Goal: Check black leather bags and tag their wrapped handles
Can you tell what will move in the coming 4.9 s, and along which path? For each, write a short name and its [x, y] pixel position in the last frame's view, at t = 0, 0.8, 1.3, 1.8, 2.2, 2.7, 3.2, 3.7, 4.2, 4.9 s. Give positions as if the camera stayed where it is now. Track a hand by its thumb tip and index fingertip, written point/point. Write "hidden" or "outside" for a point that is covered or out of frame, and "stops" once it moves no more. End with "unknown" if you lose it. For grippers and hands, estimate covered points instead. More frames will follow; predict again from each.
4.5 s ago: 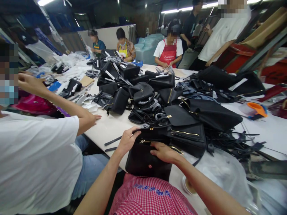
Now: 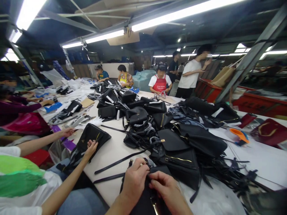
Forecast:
black leather bag with gold clasp: [148, 194] [148, 197] [151, 205] [151, 207] [149, 204] [149, 201] [148, 200] [148, 197] [149, 192] [149, 193]
left hand: [144, 168]/[150, 172] [142, 179]/[149, 182] [144, 196]/[141, 183] [158, 190]/[155, 192] [154, 190]/[153, 193] [154, 190]/[152, 187] [153, 191]/[146, 189] [152, 185]/[149, 185] [154, 178]/[148, 183] [149, 190]/[147, 194]
right hand: [150, 180]/[147, 179] [147, 168]/[149, 166] [153, 181]/[153, 175] [154, 195]/[159, 201] [152, 197]/[156, 201] [152, 201]/[157, 193] [151, 192]/[157, 190] [153, 188]/[160, 192] [155, 185]/[155, 189] [154, 184]/[158, 184]

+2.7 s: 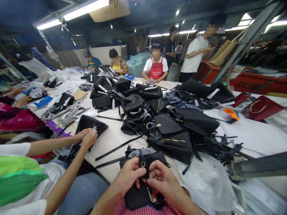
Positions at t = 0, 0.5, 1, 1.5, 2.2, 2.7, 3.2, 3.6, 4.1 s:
black leather bag with gold clasp: [143, 181] [142, 180] [142, 177] [143, 173] [143, 174] [144, 174] [146, 170] [142, 167] [148, 163]
left hand: [147, 171]/[146, 169] [147, 172]/[140, 171] [147, 166]/[144, 167] [148, 161]/[143, 166] [143, 172]/[142, 174] [141, 163]/[145, 169] [146, 165]/[146, 169] [148, 150]/[147, 155] [149, 154]/[147, 155]
right hand: [146, 180]/[151, 173] [144, 173]/[151, 170] [147, 169]/[154, 172] [149, 167]/[149, 169] [148, 166]/[152, 165] [148, 174]/[151, 177] [151, 186]/[160, 185] [155, 189]/[157, 183] [199, 204]/[191, 202]

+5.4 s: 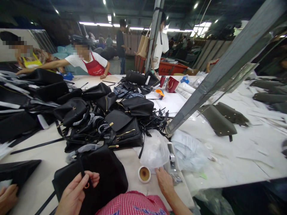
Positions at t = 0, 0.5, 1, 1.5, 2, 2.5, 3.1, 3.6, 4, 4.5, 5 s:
black leather bag with gold clasp: [91, 179] [89, 189] [87, 193] [85, 196] [85, 203] [83, 201] [85, 201] [83, 199] [84, 196] [88, 197] [84, 203]
small white tissue sheet: hidden hidden hidden [158, 178] [117, 186] [115, 189] [114, 191] [114, 189] [114, 187] [115, 189] [111, 195]
left hand: [90, 175]/[92, 175] [88, 184]/[93, 184] [88, 185]/[91, 186] [88, 188]/[90, 188] [92, 195]/[101, 187] [102, 188]/[107, 189] [100, 190]/[104, 192] [99, 190]/[101, 193] [99, 188]/[101, 192] [97, 192]/[102, 191] [96, 194]/[101, 195]
right hand: [161, 174]/[156, 171] [161, 173]/[155, 168] [160, 174]/[156, 174] [158, 177]/[153, 174] [118, 184]/[115, 187] [126, 176]/[121, 174] [128, 193]/[123, 168] unknown

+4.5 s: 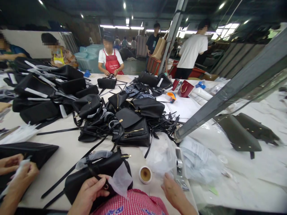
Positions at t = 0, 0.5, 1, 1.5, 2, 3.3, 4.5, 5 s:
black leather bag with gold clasp: [98, 181] [95, 185] [92, 189] [88, 191] [85, 197] stops
small white tissue sheet: [121, 180] [118, 184] [114, 188] [112, 188] [89, 206] [90, 197] [91, 200] [90, 204]
left hand: [106, 178]/[109, 179] [105, 179]/[109, 182] [101, 182]/[108, 184] [85, 185]/[90, 185] [81, 195]/[83, 201] [86, 206]/[89, 194] [90, 192]/[93, 177] [88, 199]/[94, 195]

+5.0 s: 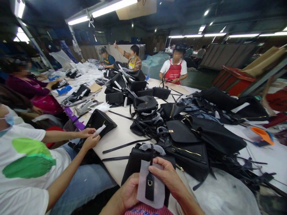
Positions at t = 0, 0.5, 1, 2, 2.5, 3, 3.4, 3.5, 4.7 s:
small white tissue sheet: [151, 185] [156, 187] [169, 173] [169, 174] [167, 180] [169, 173] [170, 174] [169, 174] [157, 175]
left hand: [149, 180]/[153, 180] [155, 178]/[156, 180] [169, 167]/[169, 167] [171, 172]/[170, 177] [168, 173]/[168, 176] [166, 166]/[164, 173] [170, 178]/[170, 174] [169, 176]/[168, 177] [162, 181]/[162, 172]
right hand: [149, 167]/[153, 169] [151, 167]/[154, 169] [162, 199]/[173, 172] [171, 180]/[165, 173] [175, 183]/[166, 187] [170, 183]/[168, 179] [172, 183]/[169, 177] [172, 184]/[168, 177] [157, 189]/[151, 193]

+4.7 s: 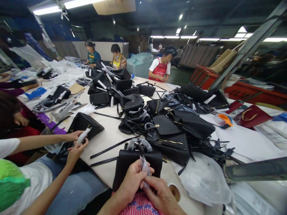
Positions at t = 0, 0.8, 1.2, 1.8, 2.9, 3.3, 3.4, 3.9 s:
black leather bag with gold clasp: [137, 172] [129, 178] [133, 175] [136, 174] [138, 174] [138, 173] [138, 171] [141, 161]
small white tissue sheet: [145, 170] [133, 167] [135, 171] [133, 166] [134, 163] [136, 166] [135, 167] [138, 161]
left hand: [149, 174]/[149, 166] [136, 169]/[135, 170] [135, 168]/[136, 176] [130, 166]/[132, 166] [134, 165]/[135, 169] [138, 161]/[138, 164] [139, 159]/[139, 164] [140, 159]/[137, 156]
right hand: [145, 183]/[139, 189] [138, 167]/[133, 172] [134, 160]/[134, 162] [133, 159]/[138, 151] [135, 160]/[138, 153] [138, 157]/[141, 152] [138, 155]/[141, 151] [246, 207]/[239, 204]

